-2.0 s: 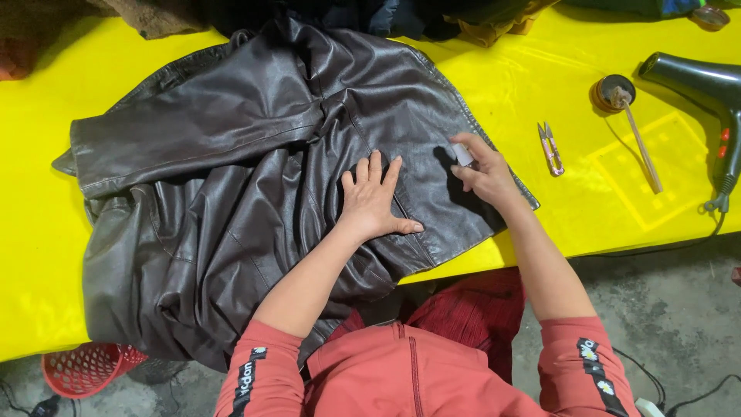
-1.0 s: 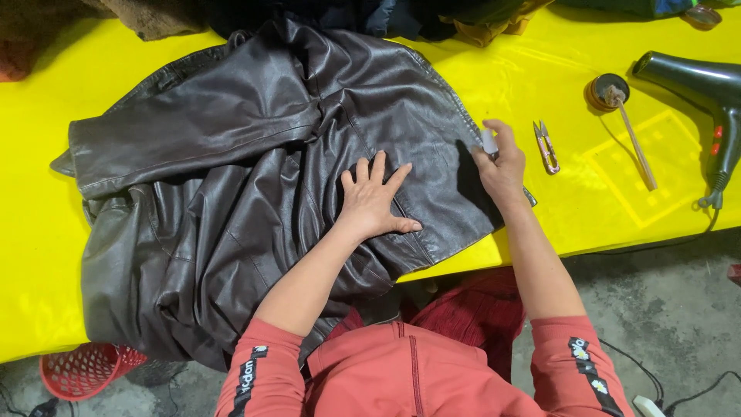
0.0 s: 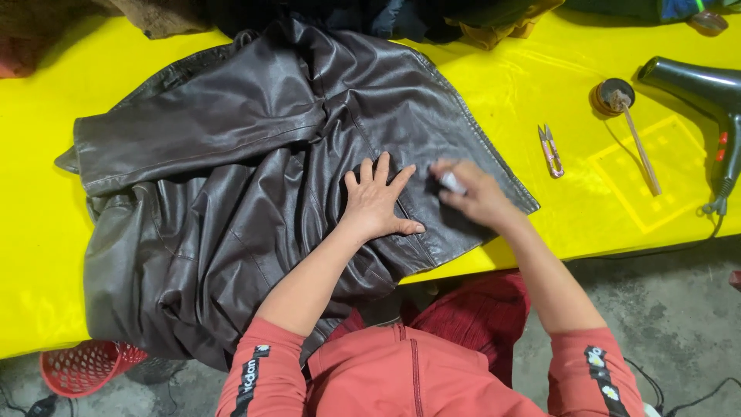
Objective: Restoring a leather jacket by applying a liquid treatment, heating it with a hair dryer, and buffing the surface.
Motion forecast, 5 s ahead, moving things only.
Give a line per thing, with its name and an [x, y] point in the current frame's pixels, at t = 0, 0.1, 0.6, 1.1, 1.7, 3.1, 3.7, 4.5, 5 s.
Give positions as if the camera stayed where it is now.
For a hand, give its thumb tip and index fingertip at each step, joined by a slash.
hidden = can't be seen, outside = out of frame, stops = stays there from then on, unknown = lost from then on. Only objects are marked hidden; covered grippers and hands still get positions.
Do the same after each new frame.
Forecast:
small clear spray bottle with white top: [452, 183] [464, 159] [467, 148] [443, 171] [427, 190] [447, 203] [502, 157] [481, 184] [457, 172]
left hand: [420, 233]/[409, 169] [420, 233]/[409, 168] [421, 231]/[400, 159] [418, 229]/[395, 158] [415, 229]/[397, 157] [419, 232]/[400, 160] [421, 231]/[405, 162] stops
right hand: [440, 197]/[438, 175] [446, 178]/[448, 153] [452, 159]/[457, 137] [434, 177]/[429, 151] [415, 201]/[419, 182] [439, 213]/[436, 195] [493, 162]/[496, 138] [473, 191]/[473, 168] [444, 186]/[448, 151]

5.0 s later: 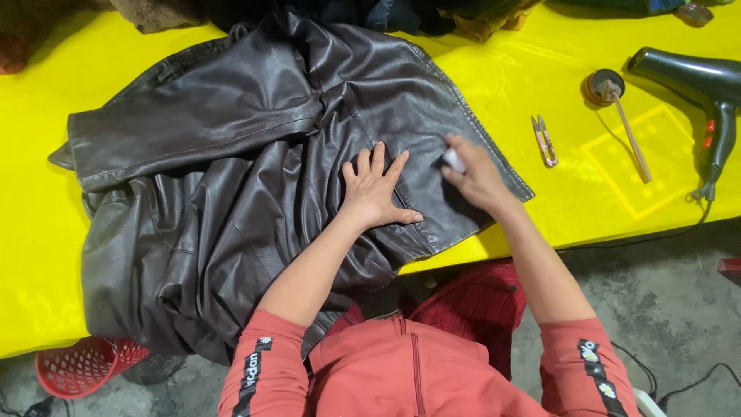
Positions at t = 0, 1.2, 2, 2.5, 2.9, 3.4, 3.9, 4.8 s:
small clear spray bottle with white top: [454, 161] [457, 198] [466, 156] [470, 159] [481, 212] [484, 201] [468, 211] [454, 251]
left hand: [418, 221]/[403, 154] [422, 232]/[411, 163] [423, 233]/[412, 162] [422, 232]/[411, 162] [424, 233]/[420, 166] [424, 238]/[424, 173] [419, 237]/[421, 171] [434, 242]/[435, 190]
right hand: [441, 175]/[444, 140] [451, 203]/[442, 180] [450, 168]/[454, 137] [456, 169]/[458, 142] [466, 226]/[467, 210] [471, 210]/[470, 179] [463, 216]/[454, 194] [451, 256]/[444, 233]

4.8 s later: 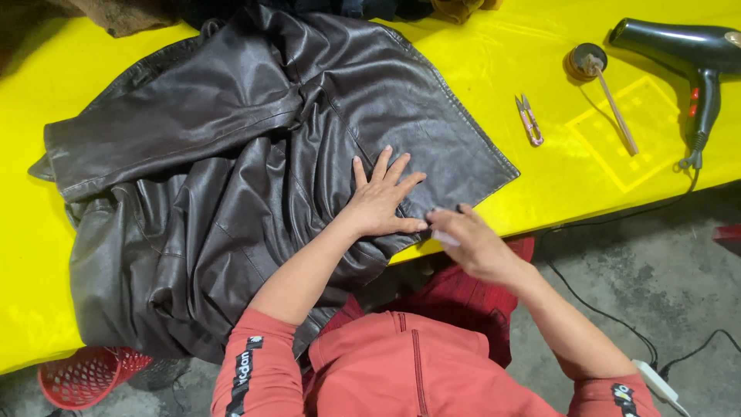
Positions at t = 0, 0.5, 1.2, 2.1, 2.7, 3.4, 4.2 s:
small clear spray bottle with white top: [445, 237] [500, 175] [508, 168] [466, 181] [507, 184] [535, 158] [500, 162]
right hand: [442, 243]/[434, 220] [488, 187]/[484, 156] [501, 178]/[496, 153] [454, 195]/[456, 171] [491, 185]/[495, 171] [512, 158]/[526, 155] [486, 174]/[486, 142]

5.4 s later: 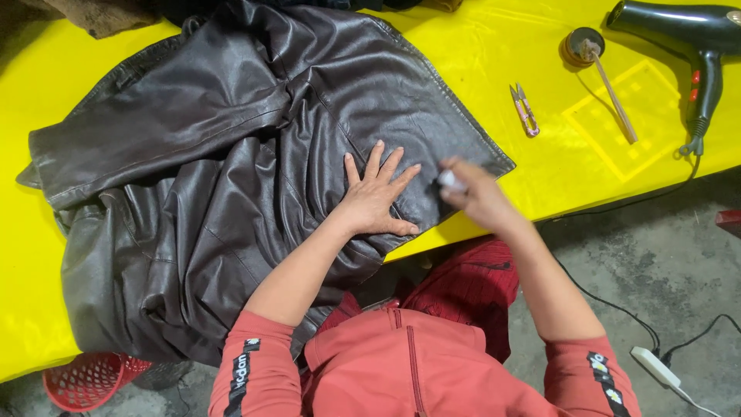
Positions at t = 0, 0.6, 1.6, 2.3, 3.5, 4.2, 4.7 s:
small clear spray bottle with white top: [450, 181] [477, 213] [430, 237] [487, 194] [506, 117] stops
left hand: [416, 235]/[417, 169] [414, 236]/[416, 168] [411, 238]/[416, 169] [412, 238]/[415, 169] [408, 237]/[401, 159] [396, 240]/[393, 159] [397, 241]/[394, 159]
right hand: [442, 198]/[443, 166] [467, 223]/[469, 203] [420, 240]/[418, 230] [473, 204]/[477, 183] [418, 186]/[417, 154] [460, 188]/[459, 159] [438, 209]/[435, 177]

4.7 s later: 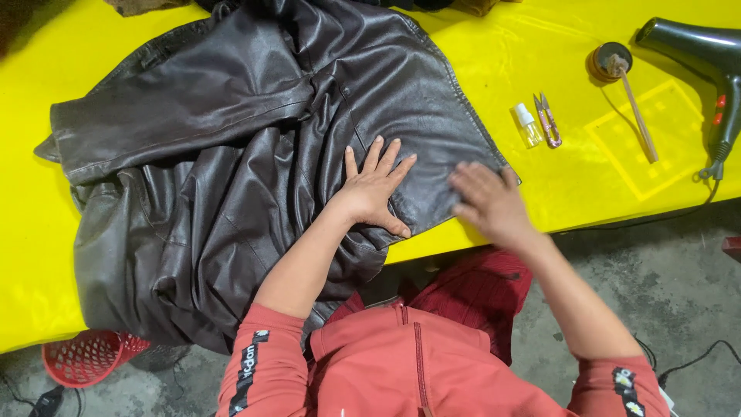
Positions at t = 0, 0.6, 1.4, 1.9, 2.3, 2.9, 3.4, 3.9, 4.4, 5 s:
wooden stick applicator with padded tip: [636, 110] [636, 110] [621, 76] [587, 108] [476, 213] [467, 199] [480, 222] [543, 215] [558, 214] [505, 195]
left hand: [409, 240]/[412, 158] [408, 231]/[408, 151] [406, 230]/[410, 149] [403, 230]/[408, 148] [403, 229]/[407, 149] [399, 233]/[403, 142] [401, 231]/[409, 153] stops
right hand: [452, 211]/[451, 179] [446, 156]/[448, 126] [626, 80]/[634, 47] [569, 113]/[548, 89] [430, 219]/[417, 212] [418, 214]/[401, 205] [436, 224]/[420, 211] [500, 195]/[479, 181] [512, 189]/[492, 177] [467, 180]/[451, 165]

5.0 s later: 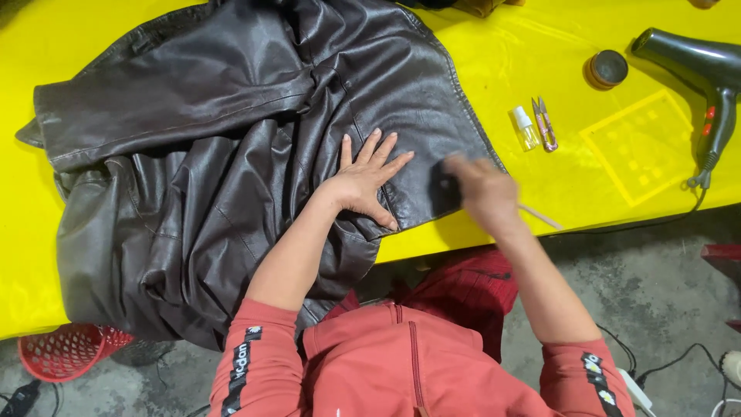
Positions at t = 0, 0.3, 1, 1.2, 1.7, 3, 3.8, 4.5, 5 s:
wooden stick applicator with padded tip: [505, 197] [530, 177] [558, 181] [554, 185] [515, 187] [500, 209] [523, 200] [507, 169] [469, 173]
right hand: [466, 181]/[451, 165] [491, 156]/[479, 139] [505, 167]/[490, 155] [501, 175]/[486, 163] [465, 171]/[456, 158] [450, 196]/[441, 182] [476, 180]/[470, 166] [465, 149]/[457, 140] [416, 166]/[407, 153]

